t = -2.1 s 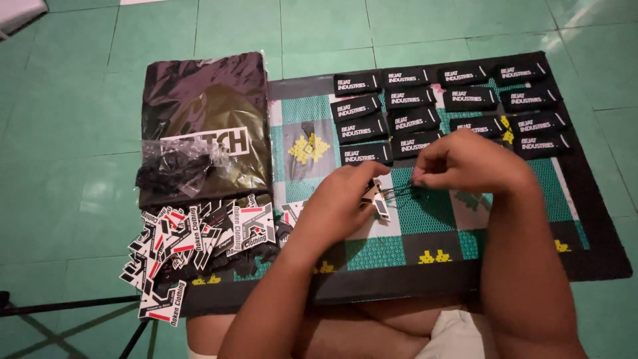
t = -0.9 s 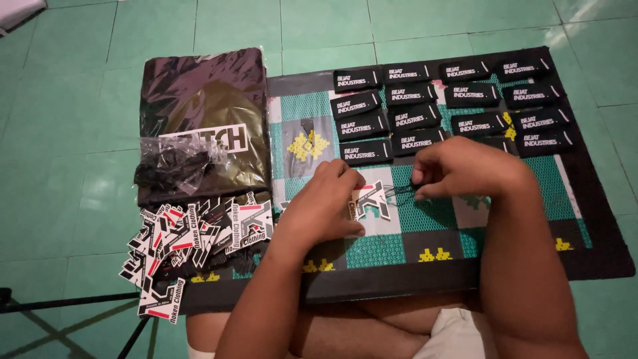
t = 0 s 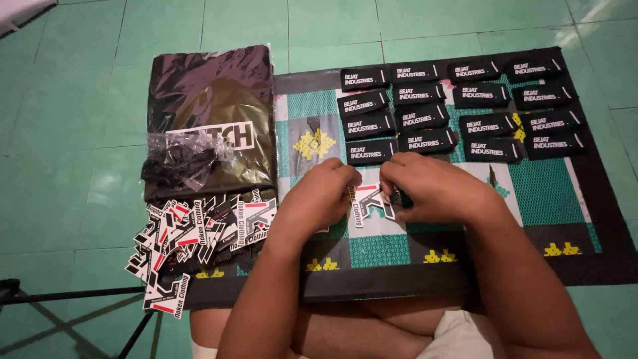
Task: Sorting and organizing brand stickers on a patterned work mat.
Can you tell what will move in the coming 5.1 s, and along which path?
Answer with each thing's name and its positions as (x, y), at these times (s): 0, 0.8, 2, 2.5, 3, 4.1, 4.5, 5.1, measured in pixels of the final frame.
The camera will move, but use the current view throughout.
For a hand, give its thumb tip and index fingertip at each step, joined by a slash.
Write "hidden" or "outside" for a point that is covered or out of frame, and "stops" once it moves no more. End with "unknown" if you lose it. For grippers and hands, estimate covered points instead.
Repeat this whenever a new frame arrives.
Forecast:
left hand: (346, 195)/(352, 184) (361, 229)/(359, 188) (348, 203)/(349, 184) (365, 233)/(358, 190) (361, 215)/(356, 191) (355, 226)/(350, 194) (358, 225)/(350, 193) (309, 212)/(308, 179)
right hand: (401, 221)/(393, 196) (402, 211)/(392, 193) (397, 227)/(383, 197) (392, 228)/(380, 189) (395, 228)/(382, 193) (396, 224)/(381, 196) (385, 224)/(385, 203) (378, 203)/(381, 195)

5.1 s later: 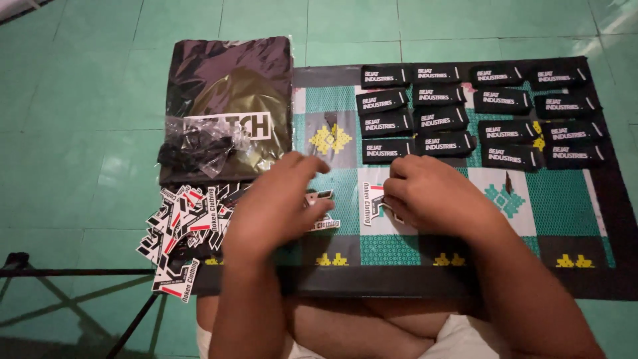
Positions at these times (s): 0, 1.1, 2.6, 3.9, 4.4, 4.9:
Noken Clothing logo sticker tag with black string: hidden (294, 194) (347, 188) (320, 168) (341, 182) (345, 185)
left hand: (324, 207)/(324, 173) (299, 207)/(304, 174) (356, 193)/(362, 167) (325, 172)/(333, 151) (332, 184)/(348, 171) (331, 181)/(350, 165)
right hand: (391, 203)/(394, 195) (380, 194)/(380, 180) (371, 195)/(371, 198) (381, 184)/(374, 187) (359, 208)/(344, 186) (350, 212)/(363, 190)

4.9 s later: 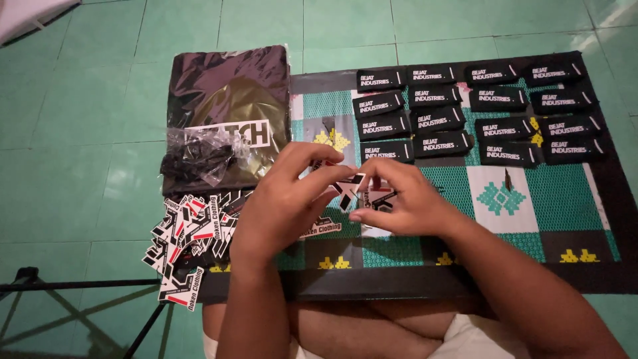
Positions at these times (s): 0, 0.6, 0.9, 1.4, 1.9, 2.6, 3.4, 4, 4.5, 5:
Noken Clothing logo sticker tag with black string: (344, 188) (342, 186) (320, 177) (308, 174) (335, 182) (339, 183) (324, 178) (315, 176) (321, 178) (328, 180)
left hand: (330, 185)/(348, 169) (328, 185)/(346, 166) (318, 176)/(327, 157) (312, 173)/(314, 153) (332, 181)/(341, 158) (336, 182)/(344, 160) (328, 178)/(333, 156) (318, 174)/(322, 153) (325, 176)/(330, 154) (328, 177)/(335, 156)
right hand: (351, 214)/(362, 192) (356, 197)/(356, 197) (356, 192)/(355, 187) (364, 182)/(360, 176) (349, 208)/(350, 184) (354, 198)/(358, 186) (357, 192)/(357, 192) (358, 195)/(356, 193) (355, 197)/(355, 197) (353, 193)/(348, 186)

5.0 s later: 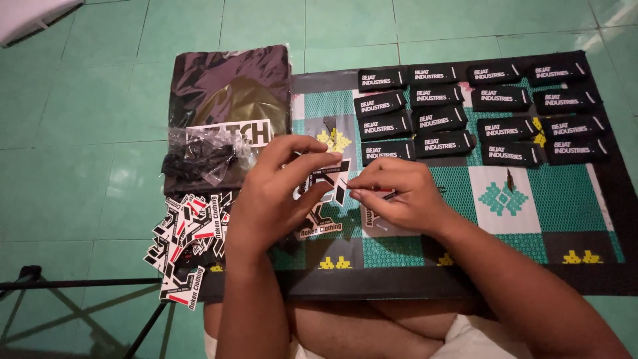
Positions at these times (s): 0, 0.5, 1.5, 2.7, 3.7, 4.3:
Noken Clothing logo sticker tag with black string: (328, 179) (339, 183) (339, 182) (316, 175) (385, 199) (388, 201)
left hand: (328, 176)/(335, 156) (335, 181)/(345, 159) (336, 182)/(344, 159) (317, 172)/(322, 152) (387, 207)/(384, 186) (391, 208)/(386, 187)
right hand: (353, 192)/(348, 185) (354, 196)/(350, 198) (357, 199)/(346, 179) (355, 193)/(350, 184) (451, 198)/(441, 196) (451, 196)/(443, 196)

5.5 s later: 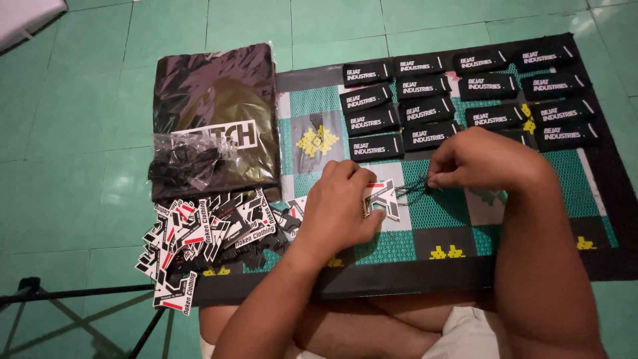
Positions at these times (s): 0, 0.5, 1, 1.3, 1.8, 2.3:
left hand: (382, 211)/(370, 185) (338, 200)/(352, 168) (346, 201)/(358, 167) (349, 204)/(358, 169) (337, 202)/(337, 179) (226, 232)/(216, 199)
right hand: (433, 185)/(429, 187) (424, 197)/(418, 174) (404, 209)/(397, 188) (404, 209)/(399, 188) (407, 192)/(410, 175) (410, 173)/(407, 166)

